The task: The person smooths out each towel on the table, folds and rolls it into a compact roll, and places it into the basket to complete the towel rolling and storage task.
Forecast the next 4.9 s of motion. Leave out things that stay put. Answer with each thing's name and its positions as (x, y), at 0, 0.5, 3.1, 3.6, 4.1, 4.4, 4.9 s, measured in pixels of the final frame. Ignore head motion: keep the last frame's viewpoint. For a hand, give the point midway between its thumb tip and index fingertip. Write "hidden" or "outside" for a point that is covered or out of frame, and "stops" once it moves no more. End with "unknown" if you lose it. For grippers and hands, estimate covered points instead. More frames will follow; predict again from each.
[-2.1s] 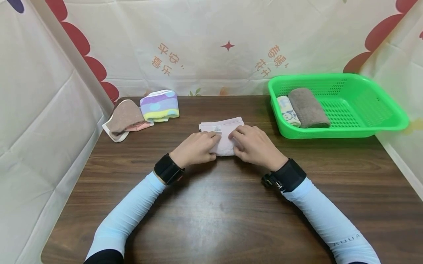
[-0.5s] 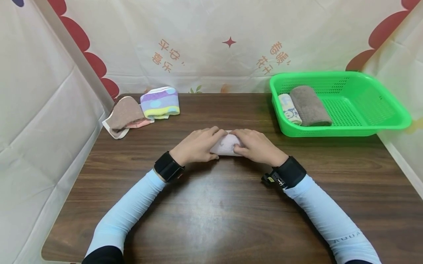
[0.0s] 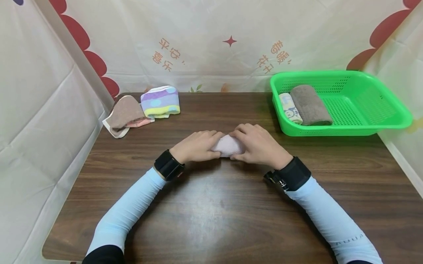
pale pink towel: (227, 145) (229, 149) (334, 100) (333, 102) stops
left hand: (229, 145) (227, 147) (236, 133) (234, 133) (232, 134) (230, 134) (226, 132)
right hand: (238, 145) (236, 145) (341, 105) unknown

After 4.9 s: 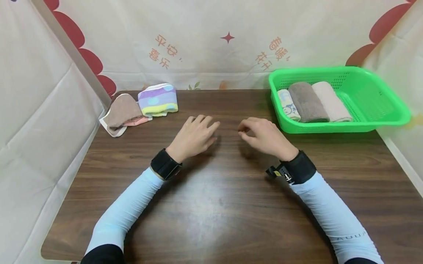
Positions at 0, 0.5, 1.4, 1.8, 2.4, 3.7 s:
multicolored striped polka-dot towel: (158, 100) (158, 100) (163, 103) (167, 98) (215, 128) (209, 109)
left hand: (224, 130) (199, 114) (160, 94) (169, 76) (226, 94) (167, 68)
right hand: (247, 131) (245, 136) (244, 139) (245, 137) (246, 121) (265, 117)

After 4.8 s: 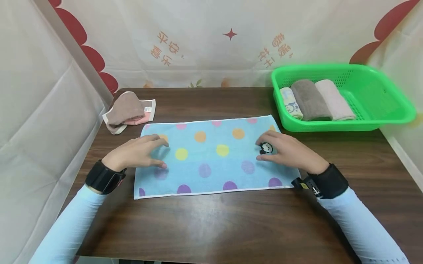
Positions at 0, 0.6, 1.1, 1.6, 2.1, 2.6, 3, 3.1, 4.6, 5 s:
multicolored striped polka-dot towel: (213, 156) (214, 150) (214, 150) (213, 149) (209, 136) (210, 143) (211, 146) (210, 146) (270, 152) (268, 152)
left hand: (174, 159) (177, 143) (176, 120) (165, 120) (150, 103) (142, 140) (145, 154) (149, 154) (200, 152) (202, 153)
right hand: (263, 154) (262, 144) (260, 120) (265, 121) (281, 104) (287, 142) (283, 168) (282, 168) (351, 138) (319, 125)

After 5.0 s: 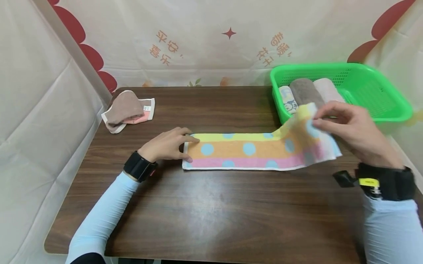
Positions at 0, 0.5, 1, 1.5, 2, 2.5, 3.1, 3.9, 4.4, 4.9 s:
multicolored striped polka-dot towel: (268, 150) (220, 153) (219, 156) (221, 151) (219, 150) (220, 127) (225, 115) stops
left hand: (202, 152) (201, 152) (192, 131) (203, 143) (202, 139) (205, 126) (224, 140) (221, 134) (224, 131) (224, 130)
right hand: (318, 123) (213, 130) (199, 140) (234, 141) (240, 150) (237, 134) (237, 126) (241, 135) (239, 131) (238, 135)

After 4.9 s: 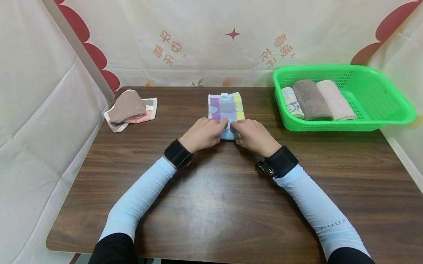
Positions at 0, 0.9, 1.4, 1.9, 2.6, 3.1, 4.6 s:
multicolored striped polka-dot towel: (226, 115) (225, 117) (226, 121) (225, 120) (227, 125) (226, 127) (224, 130)

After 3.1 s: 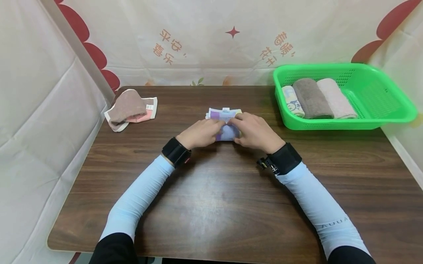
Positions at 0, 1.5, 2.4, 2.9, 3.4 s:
multicolored striped polka-dot towel: (226, 126) (223, 129) (226, 134) (235, 137) (239, 134)
left hand: (229, 131) (229, 129) (230, 137) (233, 124) (239, 118)
right hand: (238, 131) (237, 129) (235, 134) (236, 126) (237, 123)

